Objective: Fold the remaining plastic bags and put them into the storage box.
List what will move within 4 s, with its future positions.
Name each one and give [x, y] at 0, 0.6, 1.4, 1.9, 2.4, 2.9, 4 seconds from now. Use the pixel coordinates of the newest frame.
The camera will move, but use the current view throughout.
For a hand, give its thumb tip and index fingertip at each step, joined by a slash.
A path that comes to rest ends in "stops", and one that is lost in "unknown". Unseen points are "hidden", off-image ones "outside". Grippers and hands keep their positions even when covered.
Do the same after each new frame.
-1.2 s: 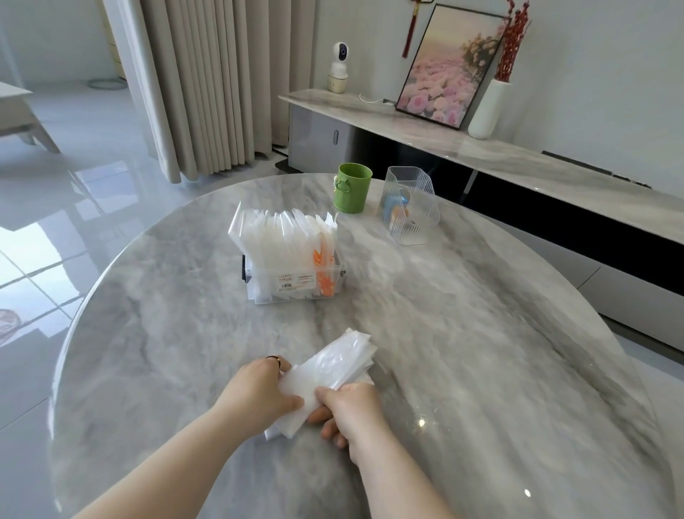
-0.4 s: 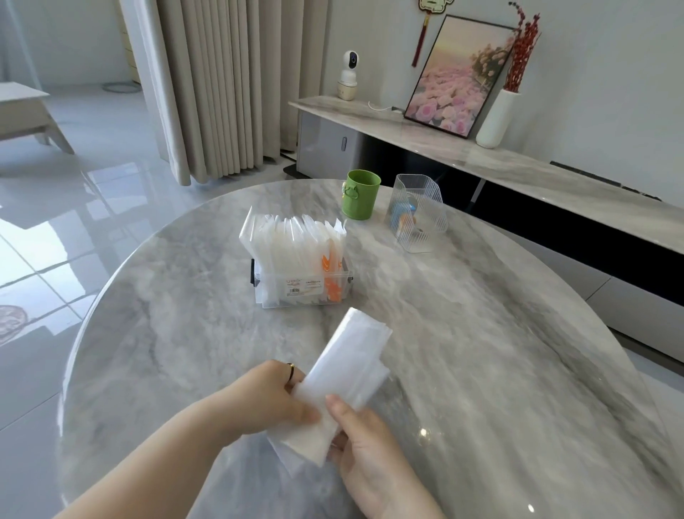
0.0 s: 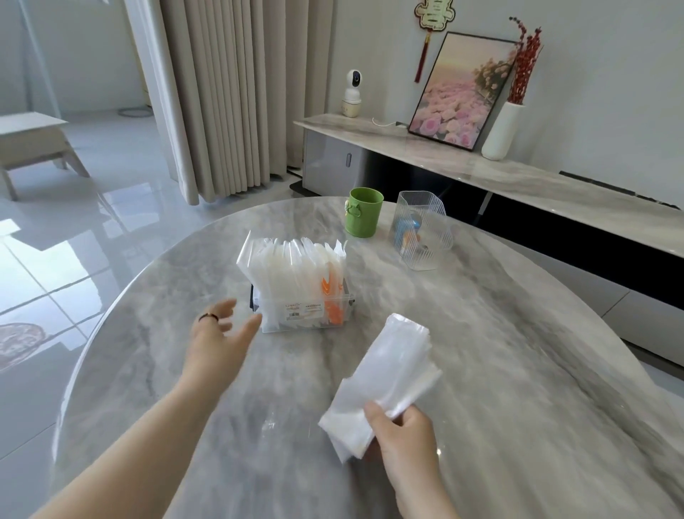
bunch of folded white plastic bags: [382, 383] [415, 298] [386, 304] [331, 304] [350, 308] [373, 308] [397, 335]
clear storage box with folded bags: [299, 291] [302, 288] [313, 366] [305, 368] [311, 366] [326, 360] [345, 361]
left hand: [258, 309]/[237, 296] [297, 311]/[279, 277] [323, 418]/[303, 349] [306, 374]/[296, 336] [314, 368]/[305, 348] [313, 367]/[300, 329] [346, 345]/[310, 270]
right hand: [362, 404]/[363, 413] [404, 322]/[404, 326] [384, 326]/[384, 325] [356, 330]/[354, 321] [342, 358]/[334, 365] [360, 330]/[376, 312] [386, 269]/[375, 286]

